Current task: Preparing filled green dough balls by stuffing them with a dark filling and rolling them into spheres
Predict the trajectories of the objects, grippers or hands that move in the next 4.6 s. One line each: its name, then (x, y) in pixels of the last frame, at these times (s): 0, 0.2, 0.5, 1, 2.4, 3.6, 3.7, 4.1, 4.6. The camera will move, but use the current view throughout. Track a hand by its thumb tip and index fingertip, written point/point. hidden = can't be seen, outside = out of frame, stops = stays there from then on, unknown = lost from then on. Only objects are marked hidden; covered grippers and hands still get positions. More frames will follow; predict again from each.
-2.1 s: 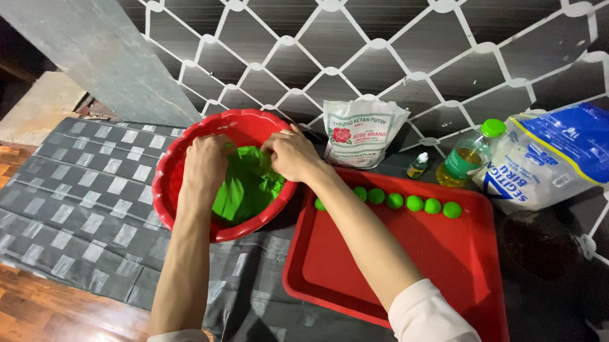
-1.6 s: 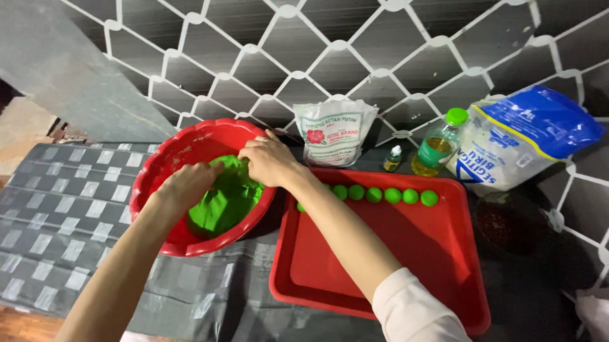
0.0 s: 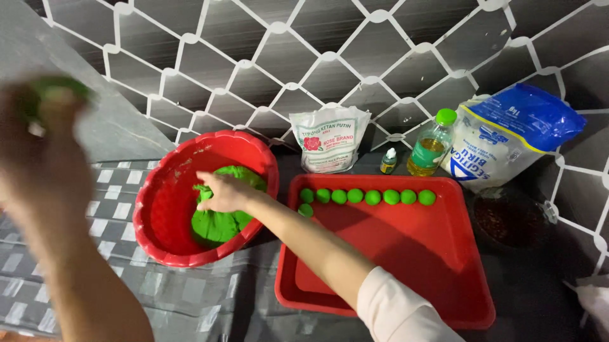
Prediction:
piece of green dough: (57, 93) (134, 90) (337, 127) (436, 170) (395, 146) (419, 154) (420, 154) (432, 151) (410, 150)
left hand: (72, 120)/(85, 101) (29, 147)/(87, 63) (289, 155)/(307, 104) (348, 164)/(363, 128) (429, 200)/(375, 121) (212, 198)/(212, 196) (213, 199)/(213, 199) (168, 166)/(169, 168) (413, 185)/(409, 137)
right hand: (201, 203)/(197, 176) (218, 142)/(219, 117) (335, 146)/(326, 106) (449, 150)/(435, 147) (383, 151)/(383, 129) (461, 142)/(423, 126) (468, 140)/(426, 121) (467, 145)/(435, 122) (458, 154)/(426, 122)

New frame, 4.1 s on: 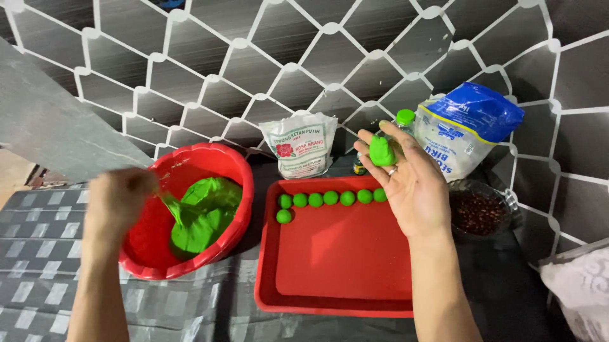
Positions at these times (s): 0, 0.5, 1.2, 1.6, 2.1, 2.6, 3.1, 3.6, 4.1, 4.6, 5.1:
piece of green dough: (381, 151) (357, 152) (338, 156) (374, 139) (385, 134) (337, 159) (362, 172) (304, 161) (296, 163) (354, 180) (347, 177)
left hand: (141, 184)/(142, 186) (360, 183)/(354, 139) (325, 167)/(331, 149) (383, 218)/(365, 143) (354, 197)/(337, 128) (351, 165)/(339, 127) (361, 174)/(365, 151) (283, 177)/(314, 148) (273, 146)/(292, 164) (331, 158)/(360, 153) (328, 154)/(358, 150)
right hand: (408, 143)/(382, 124) (399, 151)/(372, 125) (393, 156)/(376, 121) (367, 156)/(375, 126) (380, 148)/(396, 117) (376, 162)/(360, 118) (416, 169)/(366, 124) (393, 173)/(370, 123) (393, 145)/(382, 122) (351, 158)/(349, 149) (347, 157)/(338, 150)

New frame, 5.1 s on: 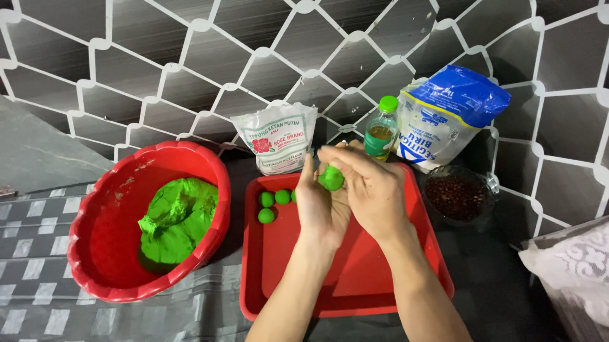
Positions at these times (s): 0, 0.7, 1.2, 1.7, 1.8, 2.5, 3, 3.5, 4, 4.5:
piece of green dough: (331, 178) (332, 184) (332, 189) (328, 188) (331, 185) hidden hidden (346, 210) (357, 233) (360, 231)
left hand: (309, 151)/(341, 146) (315, 156)/(347, 148) (317, 158)/(345, 147) (327, 164)/(339, 144) (324, 160)/(338, 146) (309, 160)/(321, 106) (283, 170)/(288, 127) (305, 167)/(304, 152) (301, 167)/(305, 158) (296, 163)/(302, 155)
right hand: (331, 158)/(321, 151) (328, 166)/(315, 170) (326, 170)/(310, 169) (329, 158)/(318, 159) (332, 158)/(314, 154) (352, 203)/(336, 152) (322, 212)/(315, 172) (352, 216)/(343, 209) (357, 286)/(354, 251) (373, 242)/(362, 233)

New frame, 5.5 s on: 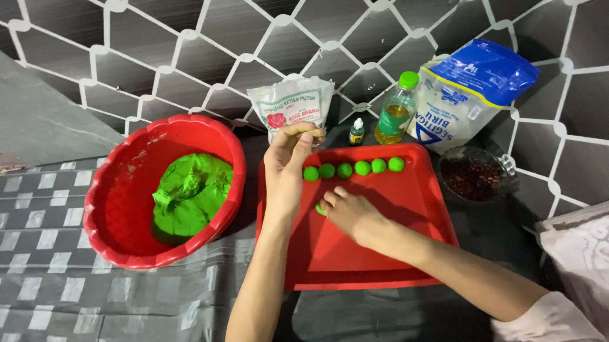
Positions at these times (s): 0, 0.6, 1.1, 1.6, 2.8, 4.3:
piece of green dough: (323, 208) (305, 192) (380, 202) (387, 221) (349, 159) (320, 155)
left hand: (308, 135)/(313, 126) (304, 133)/(307, 125) (303, 133)/(307, 126) (299, 132)/(304, 124) (354, 156)/(362, 127) (301, 133)/(324, 143)
right hand: (340, 213)/(326, 207) (319, 207)/(309, 206) (396, 209)/(376, 203) (402, 226)/(394, 226) (367, 156)/(361, 149) (376, 135)/(362, 144)

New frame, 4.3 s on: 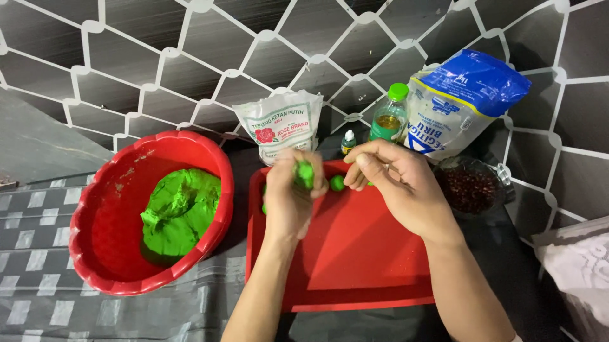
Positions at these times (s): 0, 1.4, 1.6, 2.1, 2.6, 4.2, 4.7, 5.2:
piece of green dough: (304, 175) (395, 140) (375, 159) hidden hidden hidden (368, 185) (302, 157)
left hand: (284, 153)/(309, 162) (275, 154)/(316, 112) (319, 154)/(340, 130) (300, 172)/(311, 126) (341, 194)/(346, 123) (320, 199)/(317, 120) (397, 203)/(391, 132) (295, 147)/(328, 156)
right hand: (359, 157)/(346, 164) (405, 141)/(390, 116) (379, 146)/(366, 123) (344, 175)/(331, 137) (354, 230)/(356, 174) (346, 264)/(343, 174) (405, 186)/(387, 145) (320, 172)/(327, 124)

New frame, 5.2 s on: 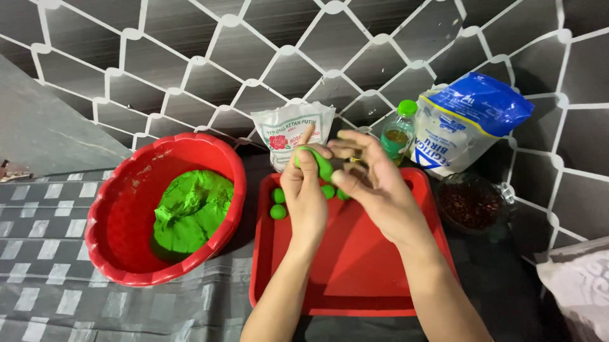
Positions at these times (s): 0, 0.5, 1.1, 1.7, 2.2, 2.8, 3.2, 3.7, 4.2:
piece of green dough: (316, 161) (345, 150) (331, 159) (356, 158) (361, 159) (344, 177) (366, 146) (326, 161) (353, 166)
left hand: (311, 151)/(340, 162) (303, 155)/(344, 125) (316, 158)/(344, 142) (346, 171)/(353, 129) (291, 178)/(347, 122) (359, 174)/(361, 151) (348, 163)/(359, 126) (317, 160)/(340, 141) (347, 172)/(362, 142)
right hand: (332, 176)/(340, 132) (372, 151)/(378, 116) (345, 167)/(344, 136) (360, 168)/(371, 127) (353, 170)/(380, 136) (350, 180)/(365, 125) (386, 148)/(397, 111) (341, 180)/(349, 135) (356, 175)/(363, 126)

